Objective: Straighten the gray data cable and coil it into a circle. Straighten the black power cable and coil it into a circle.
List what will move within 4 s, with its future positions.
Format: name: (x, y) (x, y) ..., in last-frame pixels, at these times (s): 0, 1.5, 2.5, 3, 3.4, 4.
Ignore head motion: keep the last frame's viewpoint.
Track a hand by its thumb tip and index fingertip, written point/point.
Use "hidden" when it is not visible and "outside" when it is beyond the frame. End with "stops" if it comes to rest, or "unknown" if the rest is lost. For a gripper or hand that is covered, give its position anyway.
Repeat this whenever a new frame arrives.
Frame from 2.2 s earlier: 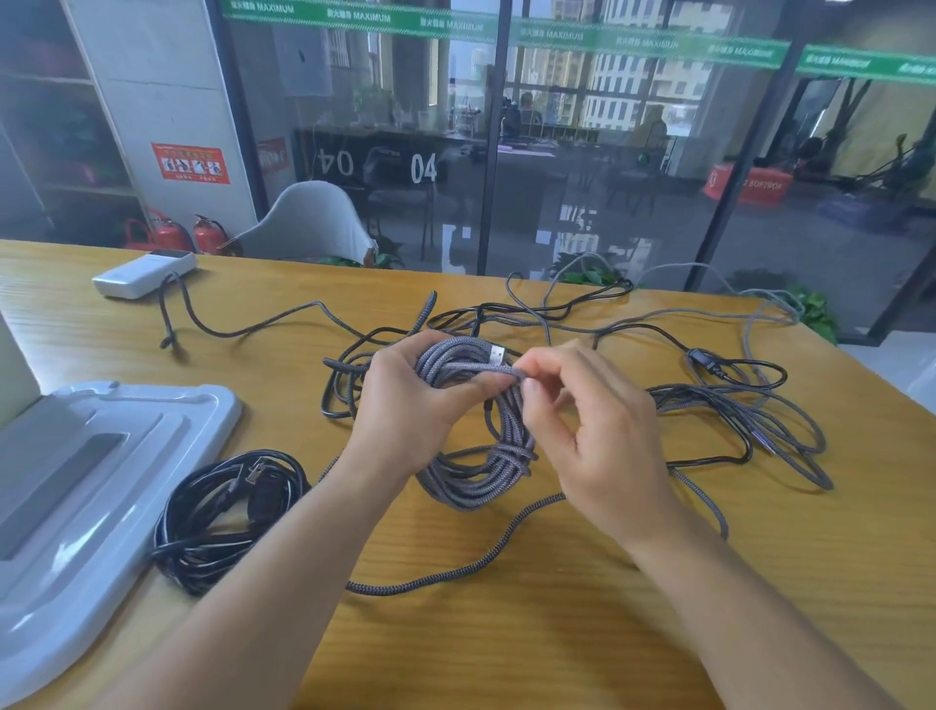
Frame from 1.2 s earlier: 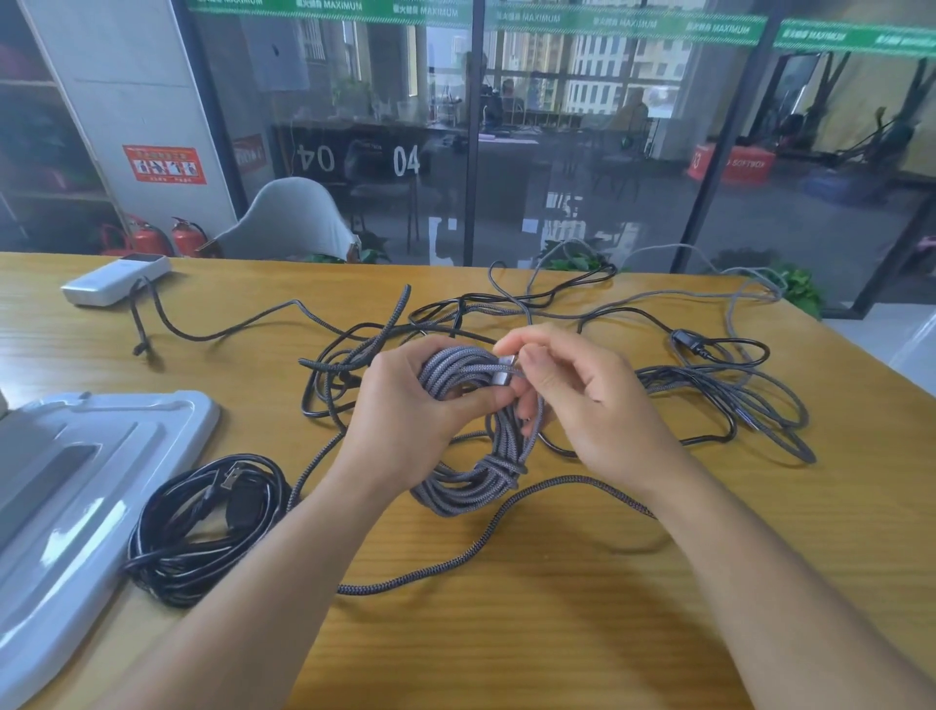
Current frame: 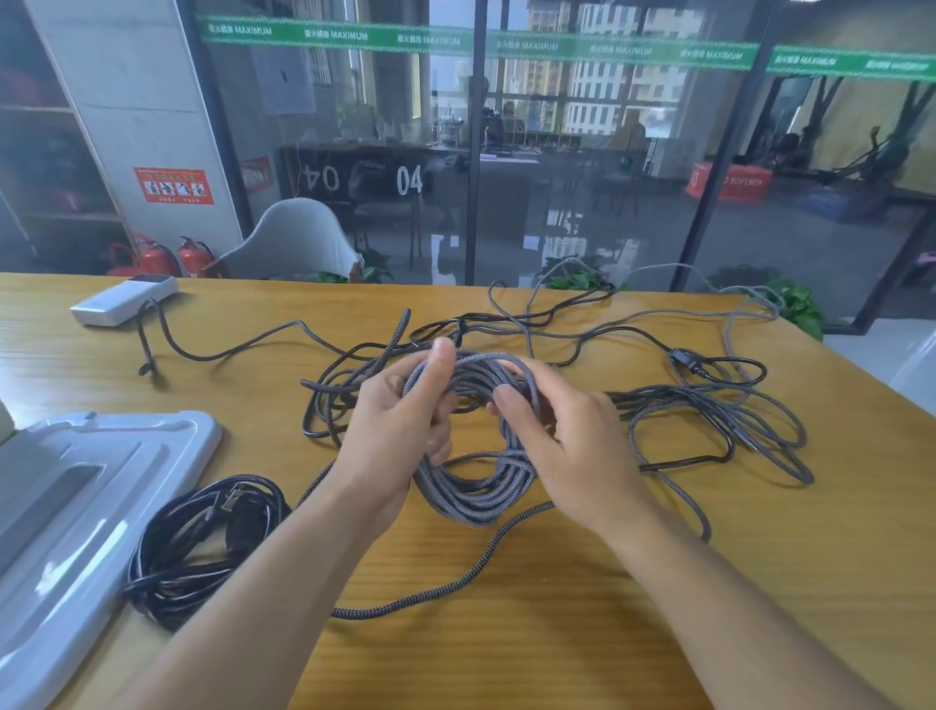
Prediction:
coiled gray braided data cable: (472, 436) (497, 393) (348, 543) (333, 518) (205, 548) (189, 621)
coiled black cable: (205, 545) (205, 545) (216, 527) (249, 445) stops
left hand: (442, 341)/(463, 388) (457, 366)/(452, 331) (198, 594)/(189, 498) (232, 491)/(219, 420) (129, 546)/(125, 479) (170, 556)/(192, 476)
right hand: (505, 383)/(487, 366) (533, 377)/(543, 306) (381, 531)/(385, 459) (357, 504)/(371, 435) (217, 544)/(258, 463) (208, 572)/(226, 484)

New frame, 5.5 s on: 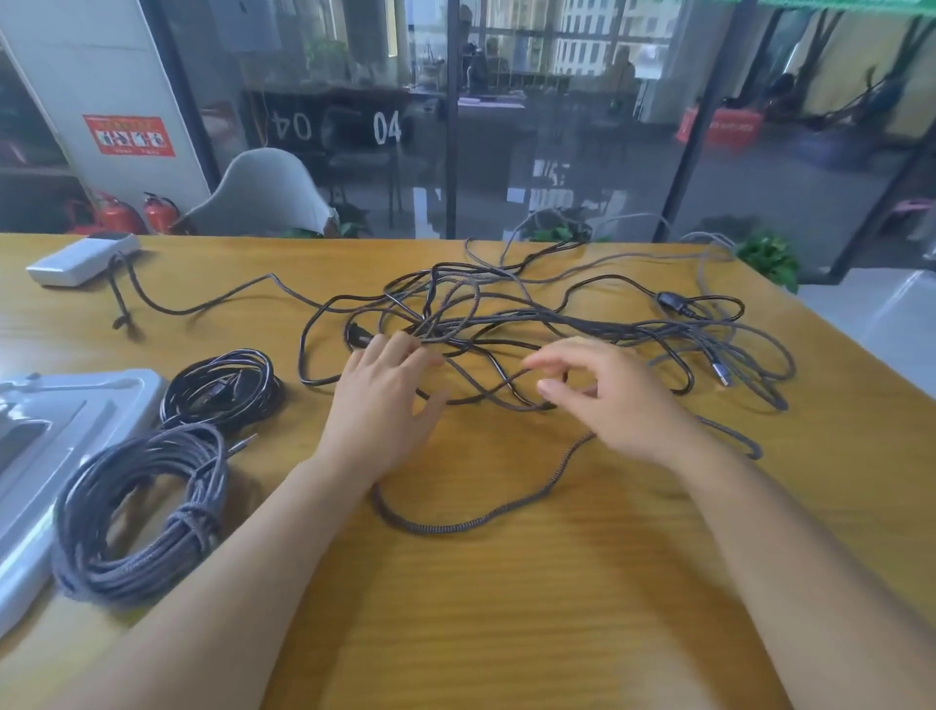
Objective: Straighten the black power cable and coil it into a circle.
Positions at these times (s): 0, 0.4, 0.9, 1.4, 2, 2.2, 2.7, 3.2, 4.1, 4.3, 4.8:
black power cable with plug: (468, 325) (468, 325) (455, 334) (462, 339) (466, 347) (463, 349) (447, 349) (433, 337) (469, 353) (464, 336) (494, 325)
left hand: (443, 390)/(435, 361) (448, 390)/(439, 362) (455, 419)/(470, 413) (416, 407)/(425, 378) (388, 372)/(381, 341) (374, 356)/(365, 334) (367, 353)/(380, 309) (347, 292)/(360, 276) (441, 333)/(459, 333) (403, 304)/(414, 298) (440, 387)/(439, 360)
right hand: (543, 379)/(523, 364) (531, 402)/(530, 376) (508, 362)/(483, 332) (502, 365)/(492, 385) (528, 381)/(533, 413) (530, 404)/(558, 425) (484, 364)/(468, 350) (467, 376)/(469, 327) (469, 347)/(470, 336) (471, 341)/(468, 333) (568, 275)/(544, 294)

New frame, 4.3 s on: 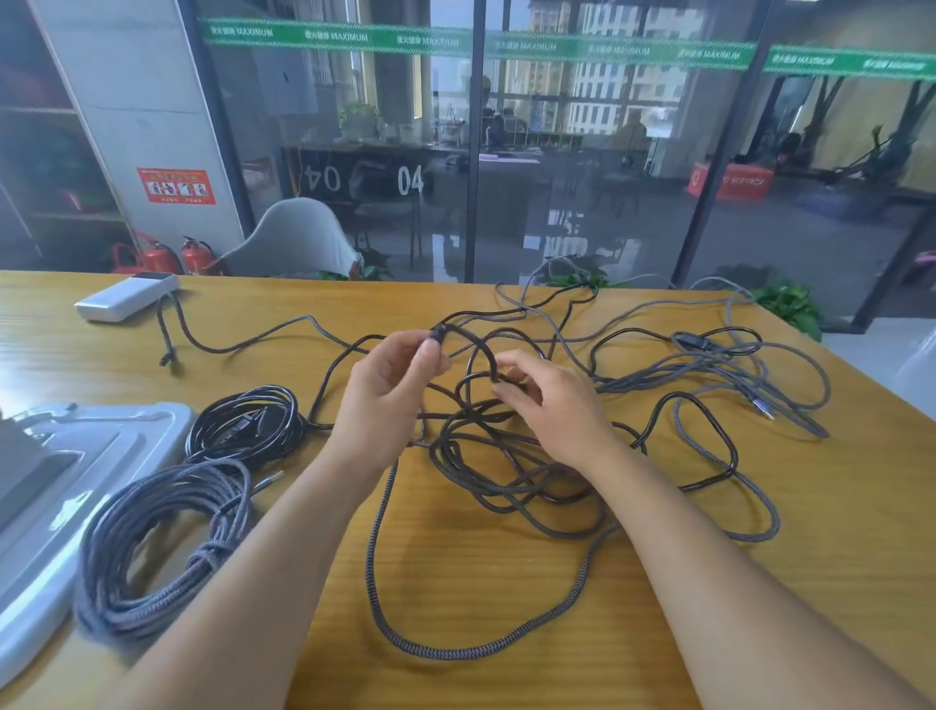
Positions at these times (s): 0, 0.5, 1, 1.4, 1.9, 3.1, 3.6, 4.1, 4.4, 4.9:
black power cable with plug: (490, 378) (520, 367) (525, 342) (502, 384) (468, 401) (483, 404) (533, 402) (473, 381) (459, 402) (443, 397)
left hand: (433, 345)/(442, 339) (464, 428)/(463, 401) (440, 422)/(440, 385) (440, 349)/(454, 332) (425, 346)/(428, 313) (474, 369)/(484, 419) (439, 383)/(412, 425) (497, 385)/(506, 378) (417, 333)/(452, 343) (423, 310)/(484, 323)
right hand: (497, 383)/(493, 375) (595, 319)/(571, 337) (606, 279)/(577, 292) (527, 351)/(499, 361) (500, 371)/(479, 380) (479, 381)/(469, 380) (596, 311)/(577, 286) (498, 353)/(481, 343) (463, 419)/(461, 386) (470, 373)/(475, 365)

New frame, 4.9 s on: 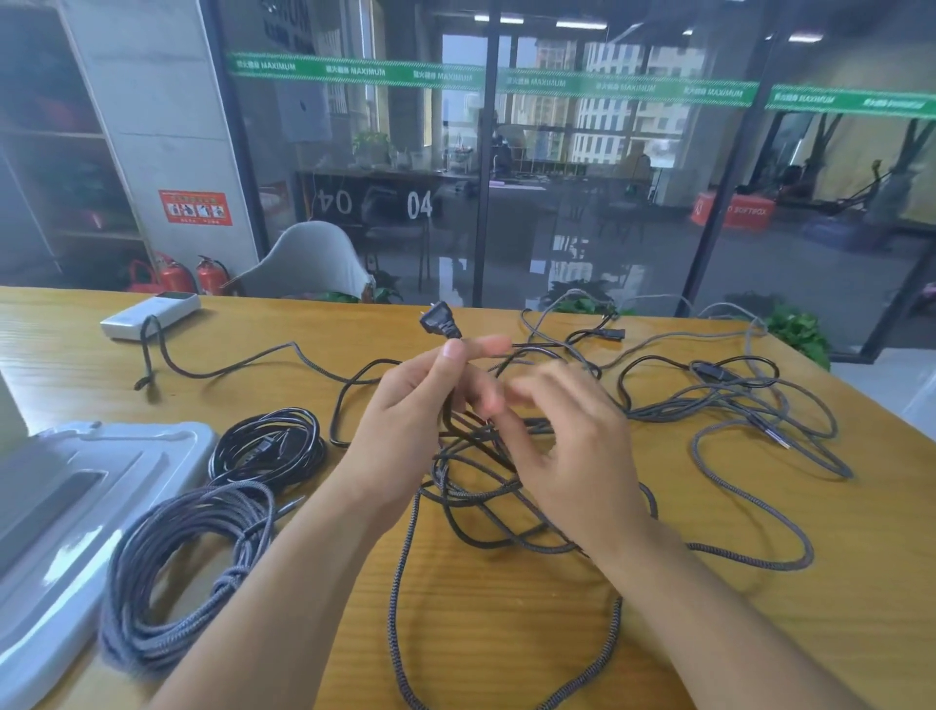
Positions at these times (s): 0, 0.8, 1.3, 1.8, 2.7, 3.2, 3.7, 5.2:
black power cable with plug: (471, 425) (475, 410) (456, 441) (502, 433) (489, 437) (463, 427) (474, 432) (486, 425)
left hand: (455, 339)/(513, 352) (446, 336)/(514, 352) (380, 310)/(445, 319) (446, 346)/(479, 414) (483, 369)/(532, 391) (454, 348)/(498, 392) (407, 323)/(379, 385) (380, 320)/(438, 359)
right hand: (498, 401)/(502, 393) (472, 428)/(458, 428) (466, 456)/(465, 499) (557, 423)/(573, 432) (498, 410)/(494, 407) (471, 437)/(478, 468) (538, 424)/(538, 437) (500, 451)/(484, 437)

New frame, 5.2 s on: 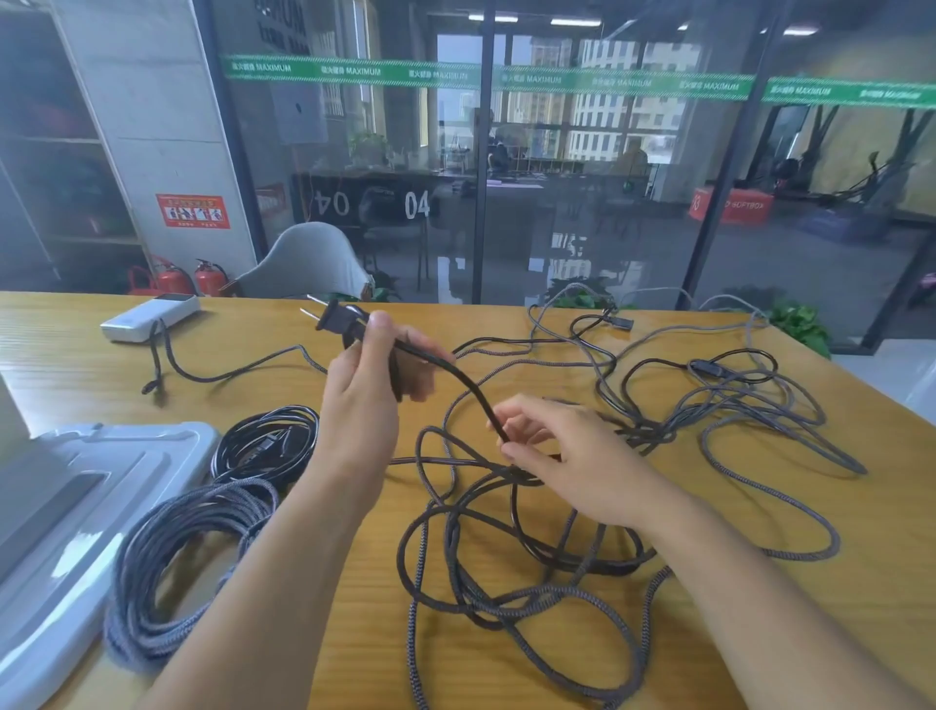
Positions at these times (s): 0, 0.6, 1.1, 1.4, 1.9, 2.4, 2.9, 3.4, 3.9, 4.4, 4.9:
black power cable with plug: (490, 417) (463, 395) (464, 422) (480, 404) (488, 407) (496, 412) (459, 423) (480, 429) (536, 429) (512, 420) (457, 418)
left hand: (381, 313)/(441, 352) (381, 297)/(375, 367) (404, 309)/(394, 378) (419, 320)/(412, 385) (420, 324)/(419, 388) (434, 331)/(434, 400) (385, 303)/(369, 373) (417, 313)/(387, 386) (525, 389)/(496, 462) (497, 362)/(473, 441) (393, 320)/(433, 376)
right hand: (504, 445)/(487, 431) (530, 370)/(529, 367) (511, 414)/(493, 408) (566, 352)/(549, 318) (584, 347)/(581, 296) (591, 397)/(568, 350) (514, 445)/(503, 428) (538, 429)/(565, 451) (530, 356)/(557, 388) (535, 398)/(495, 372) (500, 449)/(461, 418)

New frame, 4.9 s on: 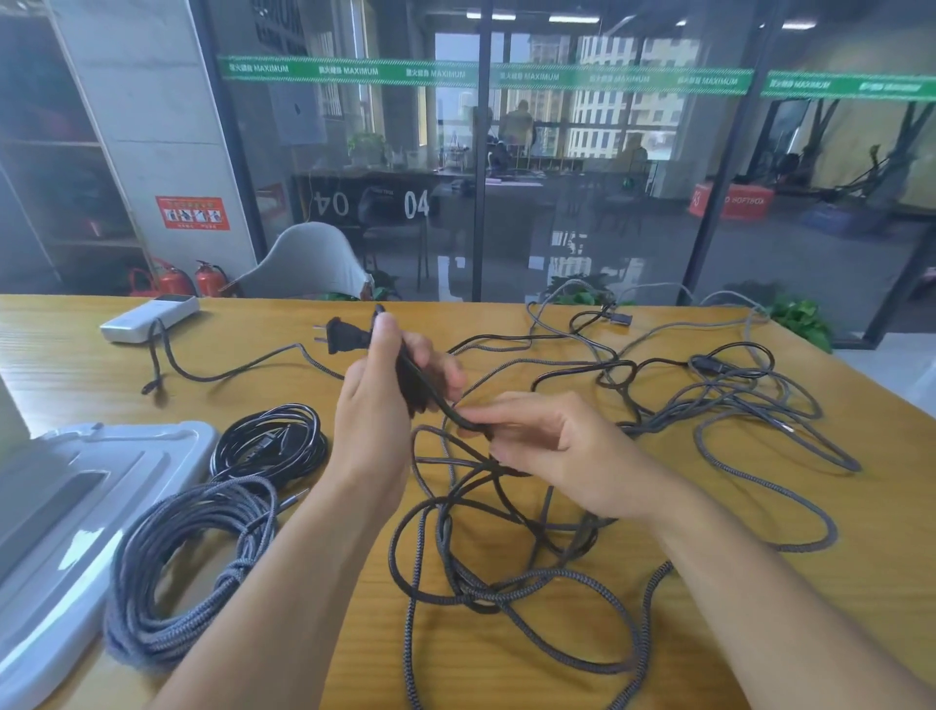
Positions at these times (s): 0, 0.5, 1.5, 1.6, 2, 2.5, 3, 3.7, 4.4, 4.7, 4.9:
black power cable with plug: (453, 414) (482, 394) (491, 407) (500, 409) (501, 392) (516, 400) (515, 398) (494, 394) (507, 410) (496, 407) (498, 401)
left hand: (389, 317)/(430, 372) (424, 313)/(426, 384) (429, 314)/(434, 389) (446, 320)/(449, 397) (415, 319)/(423, 385) (438, 338)/(447, 407) (427, 327)/(438, 399) (436, 317)/(412, 395) (503, 356)/(511, 433) (491, 358)/(483, 429) (476, 358)/(488, 420)
right hand: (498, 444)/(458, 414) (538, 365)/(523, 359) (555, 354)/(560, 363) (564, 346)/(569, 361) (619, 330)/(587, 293) (576, 367)/(565, 375) (621, 359)/(593, 339) (560, 415)/(562, 430) (530, 377)/(493, 353) (517, 411)/(528, 365) (526, 380)/(522, 372)

